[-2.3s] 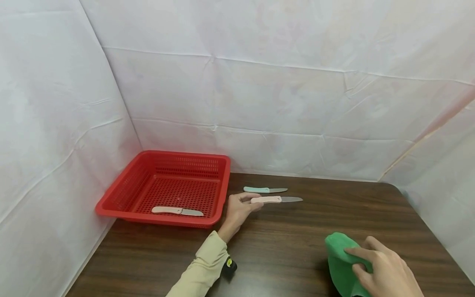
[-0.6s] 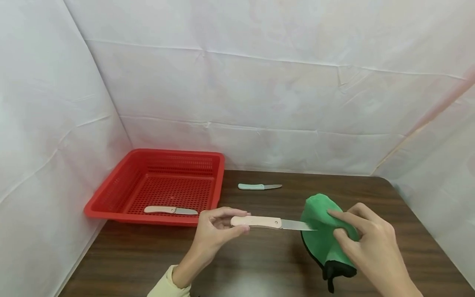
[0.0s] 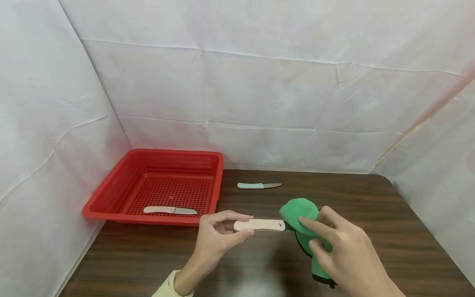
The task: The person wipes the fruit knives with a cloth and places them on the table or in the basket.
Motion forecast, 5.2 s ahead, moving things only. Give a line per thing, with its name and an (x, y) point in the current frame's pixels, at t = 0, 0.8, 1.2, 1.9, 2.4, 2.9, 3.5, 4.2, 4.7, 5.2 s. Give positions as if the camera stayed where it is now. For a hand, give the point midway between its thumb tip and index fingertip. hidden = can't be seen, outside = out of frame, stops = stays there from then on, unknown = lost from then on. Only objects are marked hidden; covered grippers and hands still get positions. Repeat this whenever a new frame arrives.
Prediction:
pink-handled fruit knife: (278, 225) (269, 228) (265, 228) (271, 230) (272, 231) (260, 232) (260, 233) (271, 232) (258, 233) (256, 234)
green cloth with black trim: (309, 234) (311, 242) (315, 242) (309, 237) (301, 237) (309, 243) (311, 243) (300, 234) (306, 244) (307, 244)
left hand: (249, 228) (238, 233) (234, 234) (240, 236) (242, 236) (228, 237) (228, 241) (241, 239) (226, 241) (224, 244)
right hand: (308, 230) (312, 239) (319, 239) (315, 232) (299, 240) (313, 245) (314, 239) (297, 243) (311, 249) (312, 246)

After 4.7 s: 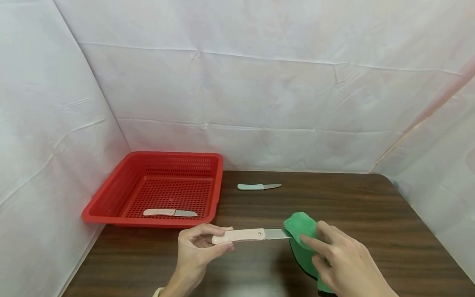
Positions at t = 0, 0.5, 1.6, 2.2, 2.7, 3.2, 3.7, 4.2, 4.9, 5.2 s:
pink-handled fruit knife: (258, 234) (257, 236) (267, 234) (255, 232) (254, 236) (256, 233) (260, 233) (268, 234) (270, 232) (262, 233)
green cloth with black trim: (307, 245) (308, 245) (297, 236) (309, 244) (312, 245) (315, 245) (321, 237) (308, 235) (301, 233) (306, 242)
left hand: (227, 244) (224, 246) (234, 241) (223, 237) (222, 232) (227, 236) (232, 240) (240, 240) (240, 242) (232, 243)
right hand: (311, 250) (313, 247) (294, 248) (311, 244) (317, 242) (320, 241) (326, 234) (310, 232) (296, 243) (307, 242)

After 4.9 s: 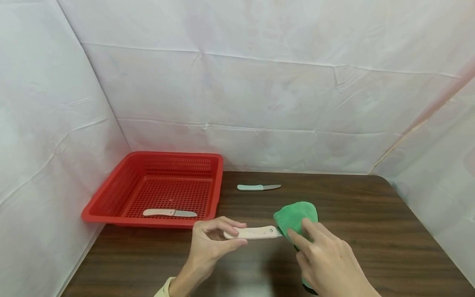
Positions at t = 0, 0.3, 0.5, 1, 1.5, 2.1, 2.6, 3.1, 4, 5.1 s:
green cloth with black trim: (301, 233) (306, 241) (308, 241) (311, 239) (303, 234) (303, 234) (309, 242) (312, 238) (303, 236) (311, 236)
right hand: (295, 243) (306, 241) (311, 242) (315, 238) (303, 234) (295, 240) (311, 243) (316, 236) (296, 243) (315, 234)

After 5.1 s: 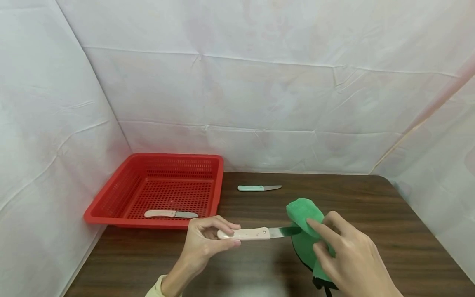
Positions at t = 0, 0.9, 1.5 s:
right hand: (314, 234) (299, 240) unknown

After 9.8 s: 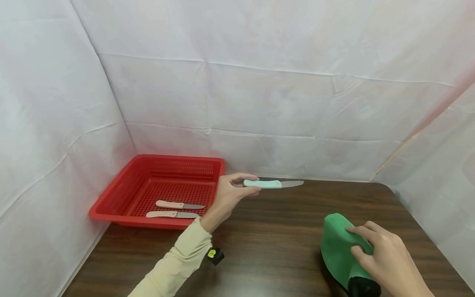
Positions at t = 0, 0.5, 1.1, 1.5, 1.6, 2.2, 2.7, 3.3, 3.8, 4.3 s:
light blue-handled fruit knife: (274, 184) (270, 204) (270, 226) (269, 228) (267, 228) (257, 230) (260, 233) (268, 232) (260, 232) (257, 232)
green cloth with black trim: (344, 253) (329, 236) (303, 231) (296, 229) (296, 230) (303, 241) (304, 234) (297, 228) (301, 243) (303, 244)
left hand: (258, 185) (248, 205) (245, 228) (243, 231) (242, 232) (231, 235) (234, 237) (242, 237) (233, 238) (230, 237)
right hand: (351, 241) (344, 222) (307, 225) (294, 238) (294, 239) (312, 238) (314, 231) (290, 242) (303, 242) (309, 241)

